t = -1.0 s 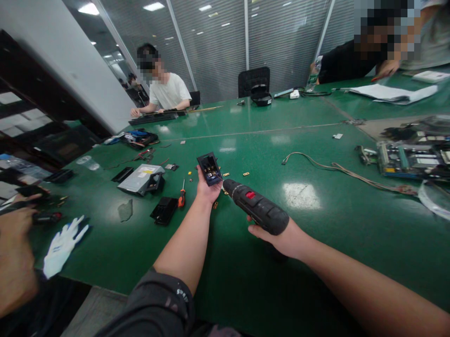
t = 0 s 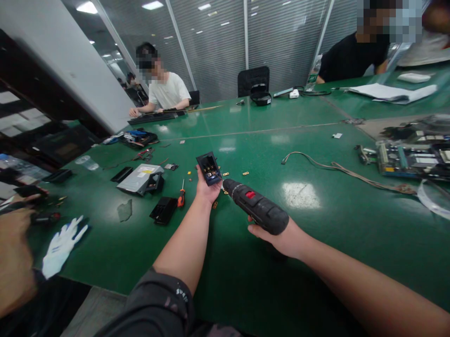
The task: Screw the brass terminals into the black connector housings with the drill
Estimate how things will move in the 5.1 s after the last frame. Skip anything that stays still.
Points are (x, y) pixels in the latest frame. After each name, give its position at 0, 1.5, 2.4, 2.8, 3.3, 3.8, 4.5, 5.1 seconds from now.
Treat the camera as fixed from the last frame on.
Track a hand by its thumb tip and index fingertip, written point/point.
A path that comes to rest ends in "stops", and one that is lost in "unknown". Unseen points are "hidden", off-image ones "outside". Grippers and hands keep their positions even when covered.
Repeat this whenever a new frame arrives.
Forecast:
right hand: (249, 227)/(249, 214) (249, 227)/(248, 214) (248, 229)/(244, 196) (248, 228)/(243, 202) (249, 228)/(245, 211) stops

